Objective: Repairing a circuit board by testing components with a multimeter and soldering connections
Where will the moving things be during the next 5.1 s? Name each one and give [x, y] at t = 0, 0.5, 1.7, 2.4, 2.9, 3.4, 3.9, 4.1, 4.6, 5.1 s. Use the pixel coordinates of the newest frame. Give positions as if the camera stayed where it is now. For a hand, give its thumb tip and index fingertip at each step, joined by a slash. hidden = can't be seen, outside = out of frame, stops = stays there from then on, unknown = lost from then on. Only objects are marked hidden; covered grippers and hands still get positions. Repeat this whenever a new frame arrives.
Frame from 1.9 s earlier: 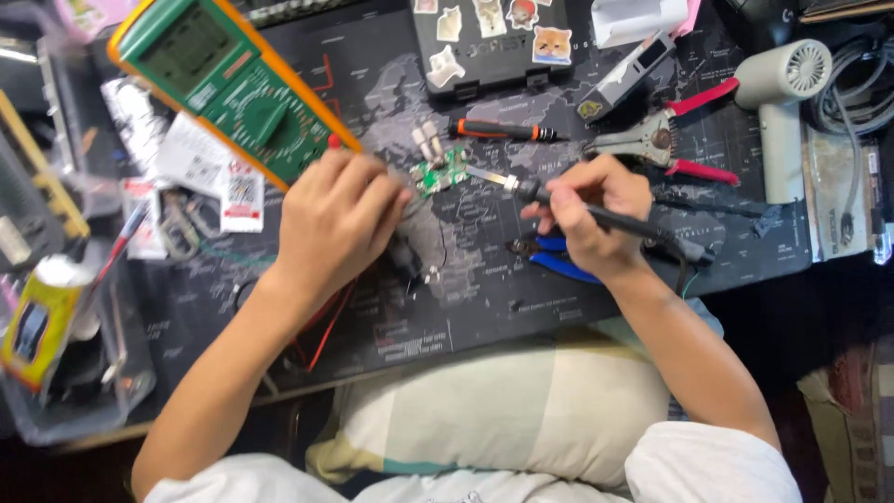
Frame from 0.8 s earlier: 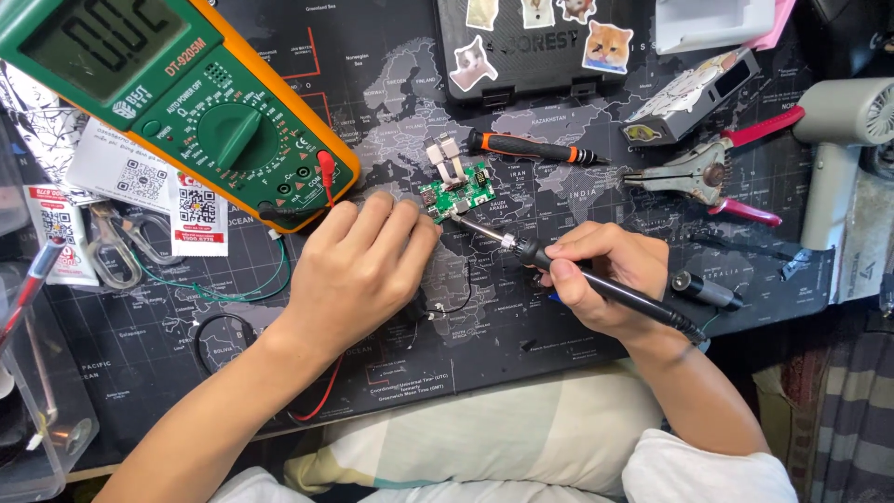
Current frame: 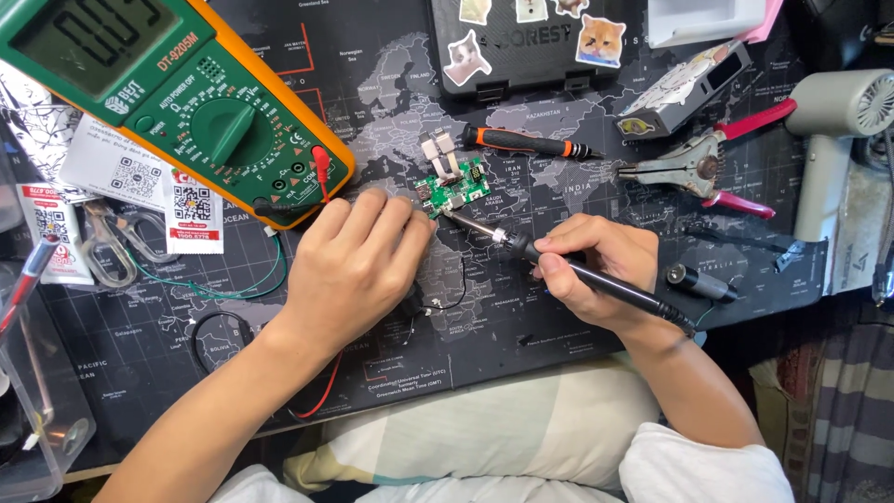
black soldering iron: [564, 265] [564, 268] [565, 268] [564, 268] [564, 267] [591, 261] [663, 230] [680, 224] [688, 212] [703, 218]
left hand: [419, 217]/[410, 226] [422, 217]/[410, 225] [427, 213]/[411, 223] [427, 214]/[414, 223] [427, 210]/[414, 222] [414, 214]/[401, 219] [362, 225]/[328, 252] [373, 264]/[341, 274] [349, 280]/[327, 273] [438, 214]/[411, 170]
right hand: [541, 249]/[543, 253] [540, 250]/[542, 253] [536, 253]/[538, 254] [536, 252]/[539, 256] [535, 249]/[541, 255] [572, 247]/[571, 246] [664, 216]/[664, 209] [679, 206]/[677, 199] [694, 195]/[682, 181] [709, 197]/[691, 183]

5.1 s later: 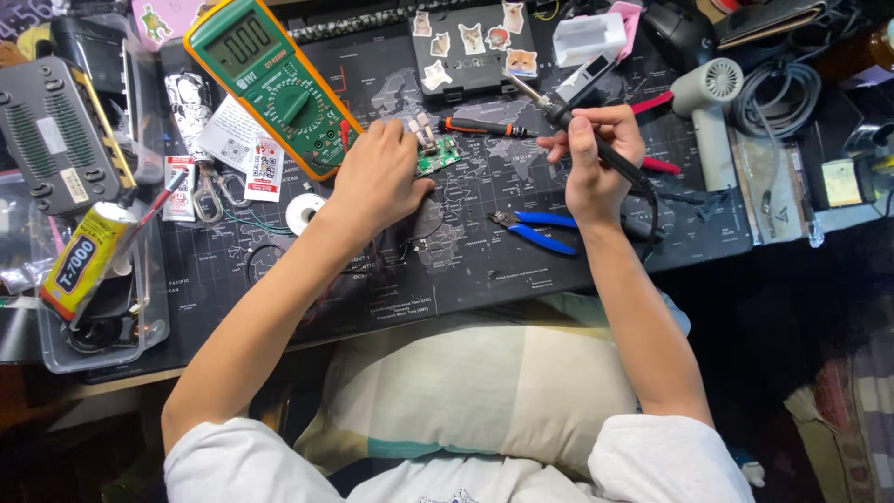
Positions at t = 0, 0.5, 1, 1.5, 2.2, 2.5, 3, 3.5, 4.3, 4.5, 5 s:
black soldering iron: [584, 136] [588, 135] [586, 138] [575, 142] [581, 139] [580, 138] [578, 138] [564, 158] [550, 184] [549, 184] [536, 200]
left hand: [425, 187]/[404, 151] [438, 171]/[417, 145] [417, 180]/[416, 154] [441, 221]/[439, 207] [438, 201]/[449, 178] [425, 211]/[424, 176] [425, 199]/[433, 186] [434, 188]/[435, 187] [431, 190]/[429, 190] [428, 186]/[424, 185] [433, 182]/[429, 189]
right hand: [578, 115]/[573, 116] [582, 115]/[575, 116] [579, 117]/[572, 117] [568, 126]/[563, 126] [578, 127]/[574, 125] [577, 126]/[573, 124] [575, 124]/[571, 125] [553, 142]/[553, 146] [524, 168]/[526, 170] [524, 168]/[526, 172] [513, 181]/[519, 191]

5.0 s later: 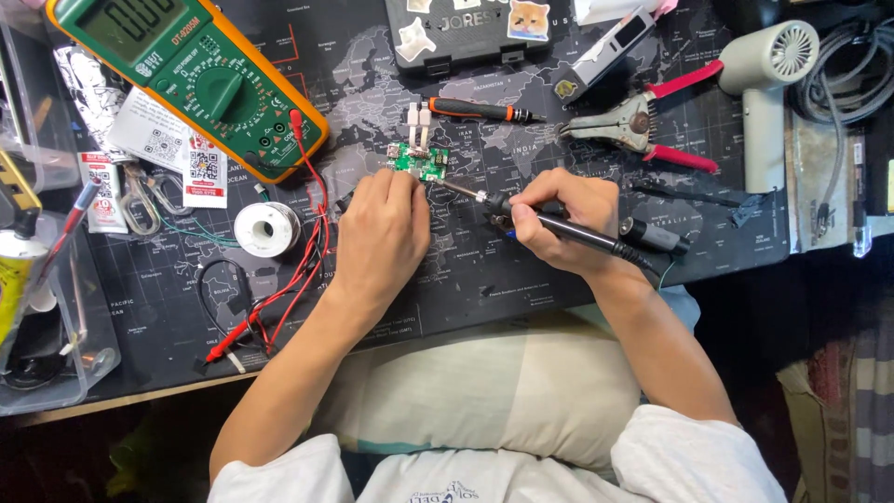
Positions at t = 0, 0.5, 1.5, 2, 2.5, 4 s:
black soldering iron: [542, 219] [532, 217] [528, 216] [529, 216] [544, 211] outside
left hand: [417, 188]/[412, 195] [417, 187]/[413, 196] [417, 187]/[413, 194] [417, 187]/[413, 196] [417, 187]/[412, 197] [354, 124]/[352, 136]
right hand: [515, 195]/[521, 206] [510, 198]/[518, 208] [505, 200]/[514, 207] [506, 201]/[515, 208] [532, 194]/[535, 197] outside

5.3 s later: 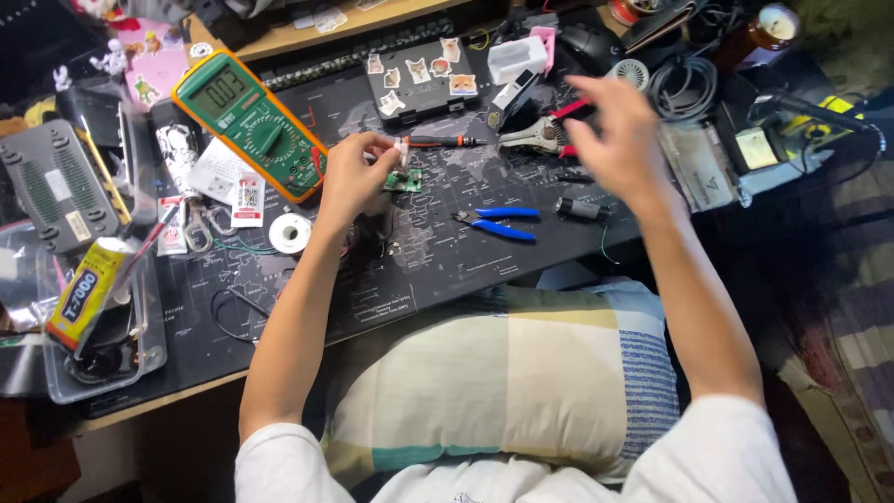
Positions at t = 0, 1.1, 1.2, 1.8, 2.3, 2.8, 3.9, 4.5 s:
sticker-covered power bank with display: [513, 98] [411, 128] [411, 127] [410, 133] [413, 139] [420, 131] [410, 122] [409, 125]
left hand: [397, 150]/[396, 155] [401, 149]/[400, 153] [401, 149]/[400, 153] [399, 156]/[399, 162] [400, 162]/[399, 166] [369, 138]/[383, 136] [392, 145]/[386, 111] [392, 147]/[389, 121]
right hand: [576, 121]/[572, 82] [429, 118]/[399, 123] [430, 116]/[399, 121] [425, 124]/[399, 132] [433, 132]/[409, 122] [416, 134]/[411, 120] [400, 146]/[422, 63] [399, 145]/[416, 71]

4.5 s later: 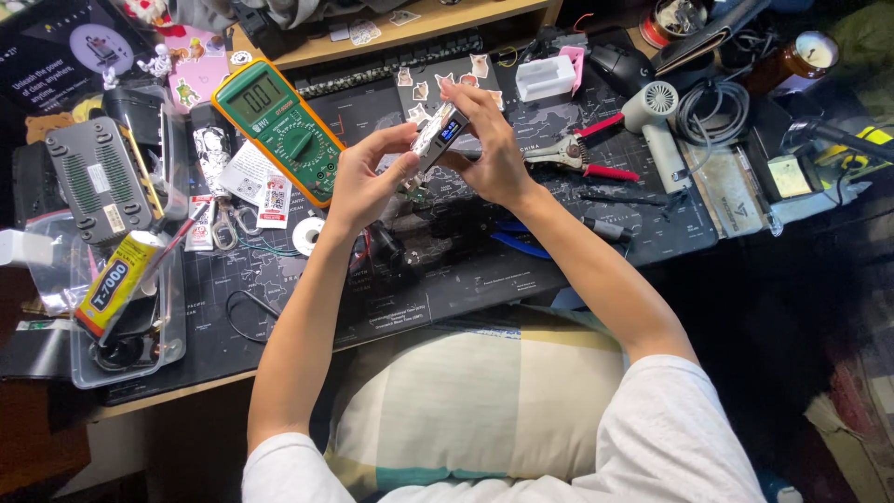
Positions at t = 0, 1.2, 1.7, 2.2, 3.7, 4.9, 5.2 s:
small green circuit board: [416, 191] [415, 196] [414, 193] [417, 194] [425, 208] stops
sticker-covered power bank with display: [437, 136] [438, 136] [438, 136] [434, 132] [408, 148] stops
left hand: [420, 156]/[418, 131] [420, 157]/[418, 133] [421, 157]/[419, 135] [421, 157]/[418, 132] [413, 168]/[402, 155] [365, 141]/[366, 125] [259, 168]/[265, 158]
right hand: [425, 154]/[448, 83] [426, 155]/[447, 83] [425, 155]/[448, 82] [428, 155]/[439, 89] [428, 170]/[411, 119] [457, 126]/[438, 113] [462, 118]/[452, 111]

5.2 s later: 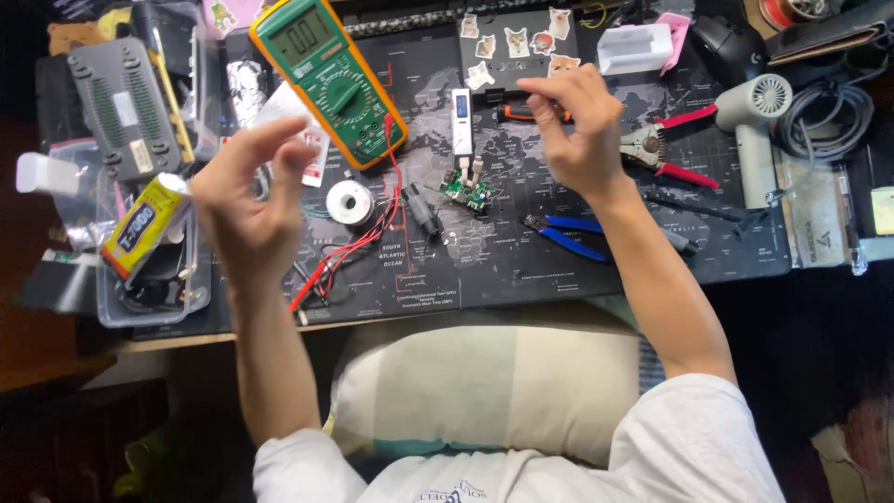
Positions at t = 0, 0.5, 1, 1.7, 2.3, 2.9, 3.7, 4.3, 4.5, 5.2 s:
red multimeter probe: [307, 286] [298, 291] [270, 316] [275, 250] [278, 136] [418, 311] [417, 215] [370, 130] [378, 133] [400, 130]
black multimeter probe: hidden hidden hidden [289, 259] [236, 269] [242, 391] [423, 255] [355, 273] [368, 266] [399, 260]
left hand: [299, 144]/[305, 126] [314, 310]/[295, 264] [277, 308]/[274, 301] [293, 283]/[302, 258] [238, 271]/[249, 256] [211, 359]/[200, 307] [147, 263]/[247, 270] [352, 281]/[376, 271] [385, 284]/[397, 276] [422, 254]/[424, 250]
right hand: [533, 95]/[522, 85] [414, 176]/[390, 172] [289, 294]/[286, 291] [276, 250]/[275, 244] [323, 65]/[303, 79] [422, 302]/[401, 291] [435, 217]/[413, 219] [376, 108]/[378, 111] [378, 117]/[382, 117] [393, 126]/[387, 114]

